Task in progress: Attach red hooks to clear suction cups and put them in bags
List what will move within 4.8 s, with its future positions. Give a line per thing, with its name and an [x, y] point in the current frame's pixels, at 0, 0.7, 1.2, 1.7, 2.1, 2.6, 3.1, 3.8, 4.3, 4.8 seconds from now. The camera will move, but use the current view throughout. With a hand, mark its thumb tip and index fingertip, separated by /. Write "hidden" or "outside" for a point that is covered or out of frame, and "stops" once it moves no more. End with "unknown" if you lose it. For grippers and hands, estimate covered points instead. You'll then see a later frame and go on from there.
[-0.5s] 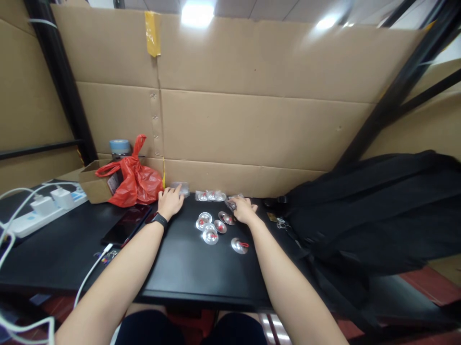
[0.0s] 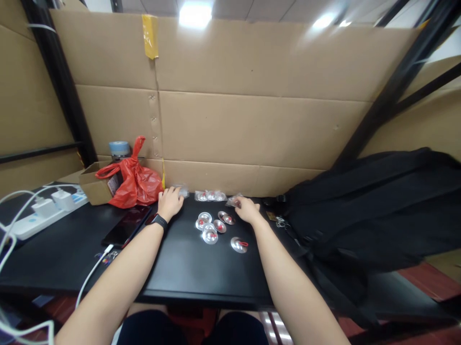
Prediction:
small clear plastic bag: [233, 200] [222, 200] [217, 202] [216, 207] [218, 204] [214, 198] [217, 194] [184, 189] [180, 191] [180, 187]
left hand: [181, 195]/[181, 189] [186, 200]/[186, 203] [211, 206]/[210, 202] [213, 214]/[214, 205] [214, 210]/[215, 214] [210, 205]/[212, 208] [213, 215]/[218, 201] [191, 201]/[195, 203] [185, 201]/[184, 199] [186, 201]/[183, 199]
right hand: [239, 208]/[232, 202] [225, 198]/[226, 198] [218, 210]/[221, 204] [218, 204]/[219, 207] [219, 200]/[220, 202] [221, 204]/[222, 193] [221, 199]/[226, 190] [225, 200]/[226, 194] [233, 209]/[232, 202] [232, 207]/[235, 198]

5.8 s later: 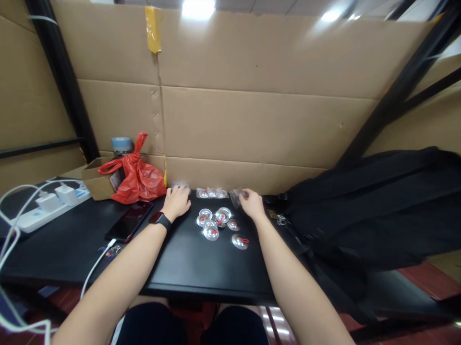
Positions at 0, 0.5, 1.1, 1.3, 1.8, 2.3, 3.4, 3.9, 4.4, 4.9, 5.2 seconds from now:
small clear plastic bag: [236, 197] [226, 210] [229, 193] [225, 192] [215, 193] [181, 190] [182, 184] [182, 184] hidden hidden hidden
small clear plastic bag: [222, 194] [222, 194] [222, 194] [222, 194] [222, 194] [222, 194] [222, 194] [236, 198] [234, 202] [241, 219] [241, 219]
left hand: [189, 201]/[191, 194] [192, 202]/[193, 198] [213, 211]/[224, 197] [217, 207]/[226, 202] [213, 207]/[214, 209] [186, 198]/[187, 200] [180, 201]/[186, 196] [180, 201]/[185, 197] [178, 201]/[185, 191] stops
right hand: [239, 197]/[238, 194] [224, 198]/[225, 201] [237, 184]/[237, 188] [231, 186]/[232, 189] [219, 204]/[223, 191] [222, 200]/[222, 196] [223, 202]/[222, 200] [238, 205]/[237, 197] [238, 197]/[240, 195] [227, 202]/[229, 202] [240, 204]/[239, 203]

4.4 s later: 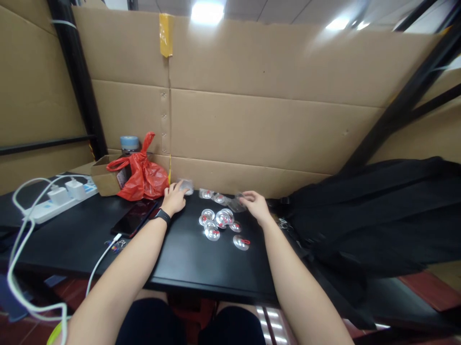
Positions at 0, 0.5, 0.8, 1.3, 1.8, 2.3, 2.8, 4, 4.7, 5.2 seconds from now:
small clear plastic bag: [236, 203] [243, 219] [243, 219] [246, 222] [246, 215] [247, 209] [245, 199] [187, 187] [185, 186] hidden
small clear plastic bag: [221, 199] [221, 199] [221, 199] [221, 199] [221, 199] [221, 199] [221, 199] [217, 197] [234, 203] [242, 199]
left hand: [182, 200]/[189, 190] [183, 199]/[188, 191] [184, 199]/[190, 191] [185, 199]/[190, 190] [185, 198]/[189, 186] [186, 197]/[192, 187] [195, 196]/[201, 190] [186, 196]/[187, 196] [191, 198]/[190, 193] [190, 200]/[192, 196]
right hand: [240, 198]/[242, 196] [230, 202]/[232, 203] [242, 205]/[242, 204] [243, 225]/[240, 217] [246, 218]/[251, 212] [249, 202]/[255, 206] [254, 186]/[256, 192] [222, 204]/[219, 201] [234, 206]/[231, 202] [244, 196]/[242, 194]

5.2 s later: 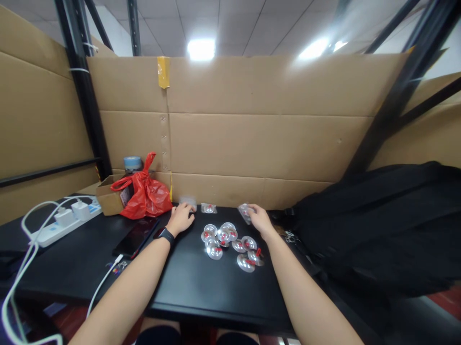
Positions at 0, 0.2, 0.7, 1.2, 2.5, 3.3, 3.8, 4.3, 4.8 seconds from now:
small clear plastic bag: [245, 213] [240, 210] [227, 219] [229, 226] [188, 205] [188, 201] [185, 196] [188, 201] [188, 200]
left hand: [192, 216]/[195, 212] [194, 216]/[196, 214] [217, 219]/[218, 215] [213, 228]/[220, 227] [185, 214]/[190, 216] [184, 208]/[190, 207] [182, 204]/[187, 202] [184, 209]/[189, 205] [193, 215]/[194, 212]
right hand: [247, 210]/[244, 208] [238, 209]/[239, 204] [222, 223]/[221, 215] [228, 214]/[231, 217] [230, 206]/[229, 212] [229, 208]/[228, 214] [228, 209]/[228, 216] [227, 211]/[227, 217] [220, 215]/[215, 211]

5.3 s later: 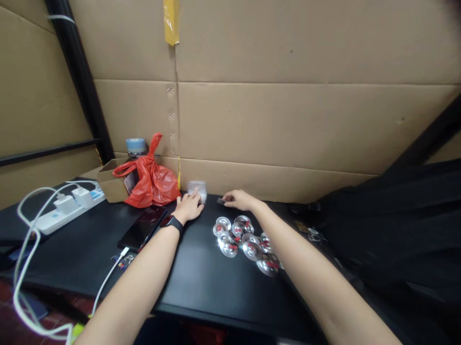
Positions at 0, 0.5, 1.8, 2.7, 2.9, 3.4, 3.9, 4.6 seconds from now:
small clear plastic bag: [223, 200] [244, 212] [250, 221] [246, 207] [241, 203] [242, 203] [225, 202] [198, 192]
left hand: [203, 206]/[202, 202] [203, 205]/[201, 203] [201, 206]/[203, 196] [238, 224]/[247, 218] [234, 216]/[236, 217] [233, 215]/[237, 217] [224, 211]/[224, 212] [200, 205]/[200, 198]
right hand: [226, 205]/[224, 203] [242, 209]/[246, 202] [254, 204]/[256, 208] [244, 201]/[245, 200] [245, 204]/[245, 195] [244, 212]/[245, 197] [252, 205]/[252, 198] [248, 210]/[247, 208]

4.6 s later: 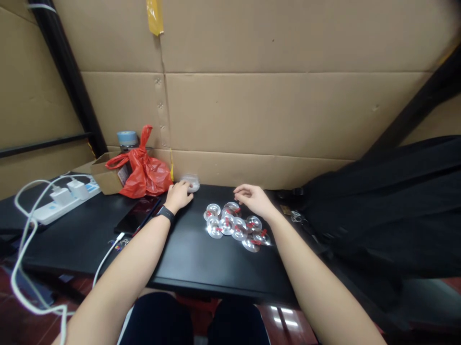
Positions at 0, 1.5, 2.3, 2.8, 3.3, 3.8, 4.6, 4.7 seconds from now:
clear suction cup: hidden [222, 199] [219, 203] [223, 202] [222, 191] [234, 191] [250, 200] [250, 201]
small red hook: hidden [217, 201] [212, 201] [216, 200] [219, 192] [201, 209] stops
left hand: [192, 194]/[192, 188] [213, 201]/[215, 202] [212, 204]/[213, 204] [218, 201]/[220, 201] [219, 198]/[219, 198] [200, 199]/[202, 202] [241, 253]/[239, 252] [241, 254]/[237, 253]
right hand: [235, 196]/[235, 194] [220, 202]/[224, 196] [214, 211]/[214, 205] [216, 209]/[221, 207] [219, 197]/[223, 189] [229, 195]/[231, 189] [246, 208]/[245, 203] [248, 208]/[246, 203]

